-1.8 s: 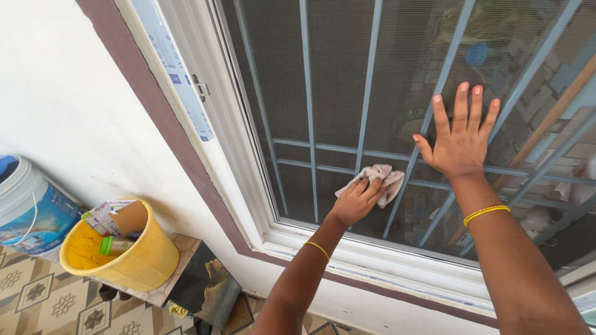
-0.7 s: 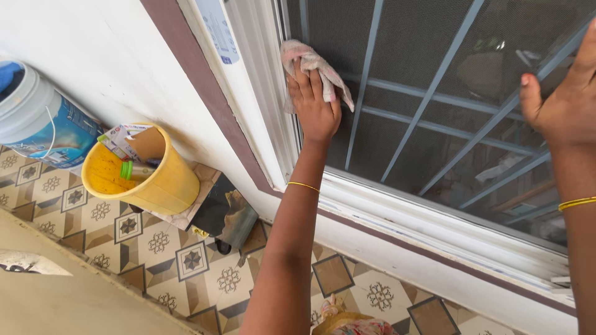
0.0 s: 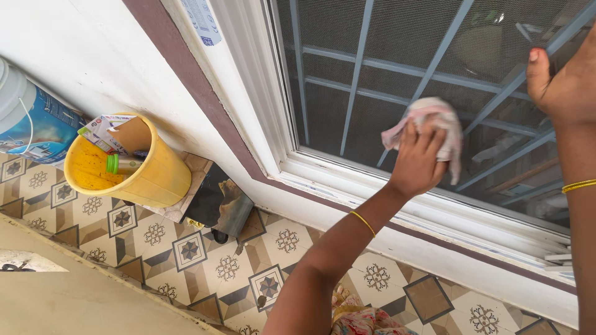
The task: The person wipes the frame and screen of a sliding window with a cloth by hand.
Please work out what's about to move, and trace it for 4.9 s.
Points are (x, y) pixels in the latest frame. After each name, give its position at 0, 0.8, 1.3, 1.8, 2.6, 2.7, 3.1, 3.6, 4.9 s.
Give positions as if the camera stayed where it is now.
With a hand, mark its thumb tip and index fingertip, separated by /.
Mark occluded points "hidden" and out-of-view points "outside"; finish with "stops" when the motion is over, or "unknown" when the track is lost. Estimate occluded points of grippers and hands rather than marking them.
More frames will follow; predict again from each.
pink and white striped cloth: (428, 130) (515, 66) outside outside outside outside outside hidden outside
left hand: (431, 151)/(425, 125) (472, 102)/(505, 41) (303, 31)/outside (301, 45)/(282, 2) (297, 41)/(288, 5) (297, 39)/(288, 3) (296, 37)/(288, 2) (326, 26)/outside (415, 86)/(451, 11)
right hand: (544, 67)/outside (530, 46)/outside outside outside unknown

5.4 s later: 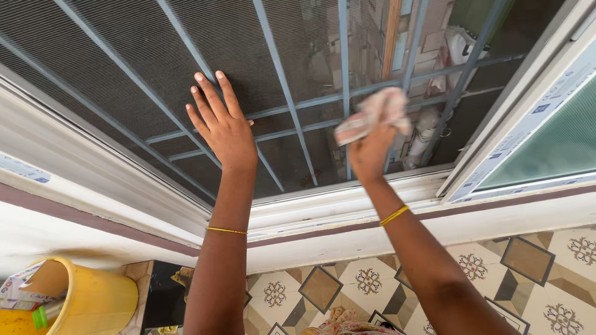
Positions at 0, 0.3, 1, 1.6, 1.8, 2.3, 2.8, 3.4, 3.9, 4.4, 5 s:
pink and white striped cloth: (375, 116) (368, 140) (419, 171) (423, 101) (374, 94) (351, 182) (288, 166) (287, 139) (209, 144) (155, 153) (292, 172)
left hand: (252, 121)/(217, 74) (252, 121)/(216, 73) (250, 115)/(217, 82) (251, 117)/(212, 77) (244, 116)/(212, 76) (298, 232)/(287, 205) (288, 164)/(284, 164) (296, 155)/(302, 138) (244, 152)/(219, 135) (193, 157)/(159, 148) (295, 188)/(294, 177)
right hand: (360, 135)/(387, 108) (354, 156)/(368, 128) (398, 176)/(419, 163) (396, 117)/(415, 90) (354, 125)/(356, 101) (353, 197)/(350, 191) (297, 154)/(285, 148) (309, 84)/(298, 51) (318, 86)/(307, 53) (357, 72)/(360, 71) (364, 69)/(365, 71)

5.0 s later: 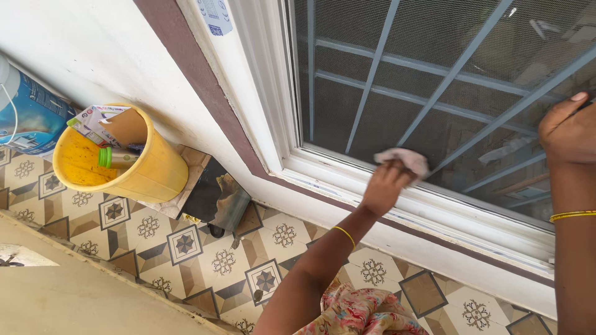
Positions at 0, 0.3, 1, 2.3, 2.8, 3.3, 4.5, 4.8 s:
pink and white striped cloth: (404, 163) (405, 144) (435, 80) outside outside hidden outside outside
left hand: (396, 180)/(404, 170) (378, 151)/(392, 136) (440, 127)/(441, 83) (311, 50)/(289, 9) (310, 48)/(288, 8) (307, 43)/(283, 1) (517, 86)/outside (522, 90)/outside
right hand: (583, 107)/(578, 109) (577, 109)/outside (496, 115)/(535, 80) outside unknown

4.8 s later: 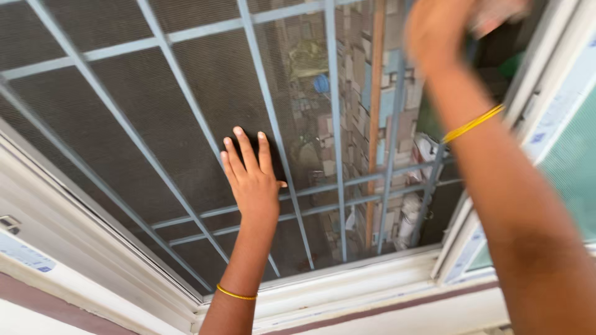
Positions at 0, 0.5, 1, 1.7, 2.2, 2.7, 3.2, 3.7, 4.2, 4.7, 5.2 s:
pink and white striped cloth: (495, 13) (494, 76) (401, 196) (459, 203) (390, 265) (427, 211) (320, 220) (325, 225) (314, 227) (274, 250) (217, 250)
left hand: (285, 186)/(261, 134) (309, 202)/(292, 152) (297, 189)/(312, 157) (292, 188)/(309, 157) (288, 190)/(307, 158) (289, 189)/(311, 157) (322, 220)/(310, 205) (333, 231)/(337, 220) (300, 234)/(303, 215) (296, 243)/(265, 230) (244, 250)/(211, 248)
right hand: (339, 53)/(332, 39) (412, 103)/(414, 87) (391, 206)/(387, 190) (427, 220)/(443, 207) (368, 269)/(393, 256) (397, 194)/(416, 175) (330, 218)/(319, 198) (332, 166)/(326, 142) (333, 163)/(332, 139) (344, 159)/(342, 133) (323, 180)/(331, 147)

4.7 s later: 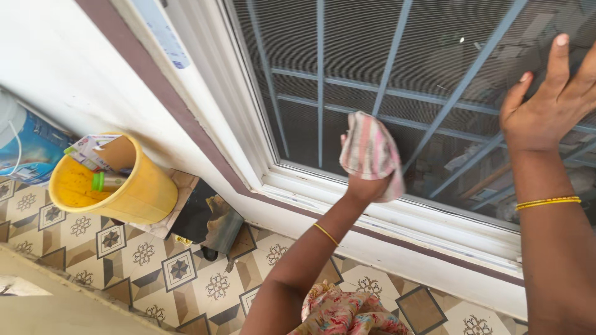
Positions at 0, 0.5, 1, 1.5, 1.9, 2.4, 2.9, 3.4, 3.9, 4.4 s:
pink and white striped cloth: (372, 154) (304, 127) (293, 169) (363, 176) (309, 154) (381, 193) (377, 213) (304, 188) (312, 190) (324, 188)
left hand: (397, 157)/(374, 129) (330, 139)/(300, 122) (304, 162)/(289, 156) (345, 161)/(325, 145) (343, 153)/(324, 131) (375, 198)/(381, 182) (302, 213)/(284, 190) (301, 217)/(295, 200) (297, 223)/(290, 202) (295, 206)/(279, 190)
right hand: (522, 86)/(555, 45) (466, 102)/(517, 61) (467, 105)/(516, 69) (472, 102)/(523, 63) (454, 96)/(506, 58) (390, 197)/(395, 181) (346, 211)/(346, 193) (277, 186)/(281, 169) (284, 198)/(284, 184) (299, 187)/(307, 171)

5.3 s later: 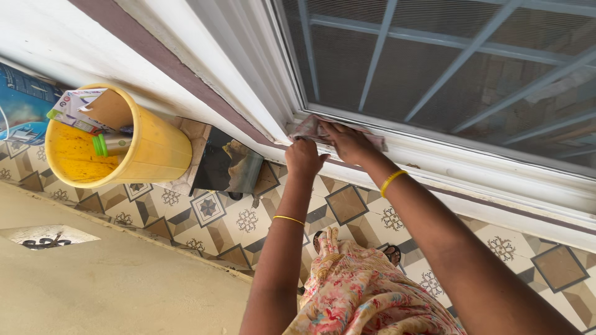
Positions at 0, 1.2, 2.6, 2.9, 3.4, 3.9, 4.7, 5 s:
pink and white striped cloth: (333, 134) (502, 169) (577, 171) (555, 182) (534, 176) (449, 155) (312, 130) (360, 145)
left hand: (328, 159)/(311, 153) (328, 163)/(303, 138) (402, 167)/(404, 133) (404, 169)/(407, 134) (404, 168)/(416, 134) (427, 171)/(432, 145) (316, 140)/(301, 122) (357, 155)/(339, 133)
right hand: (335, 142)/(321, 118) (476, 161)/(474, 158) (571, 179)/(582, 168) (555, 179)/(561, 173) (495, 171)/(508, 170) (442, 177)/(437, 175) (437, 165)/(447, 149) (429, 154)/(431, 146)

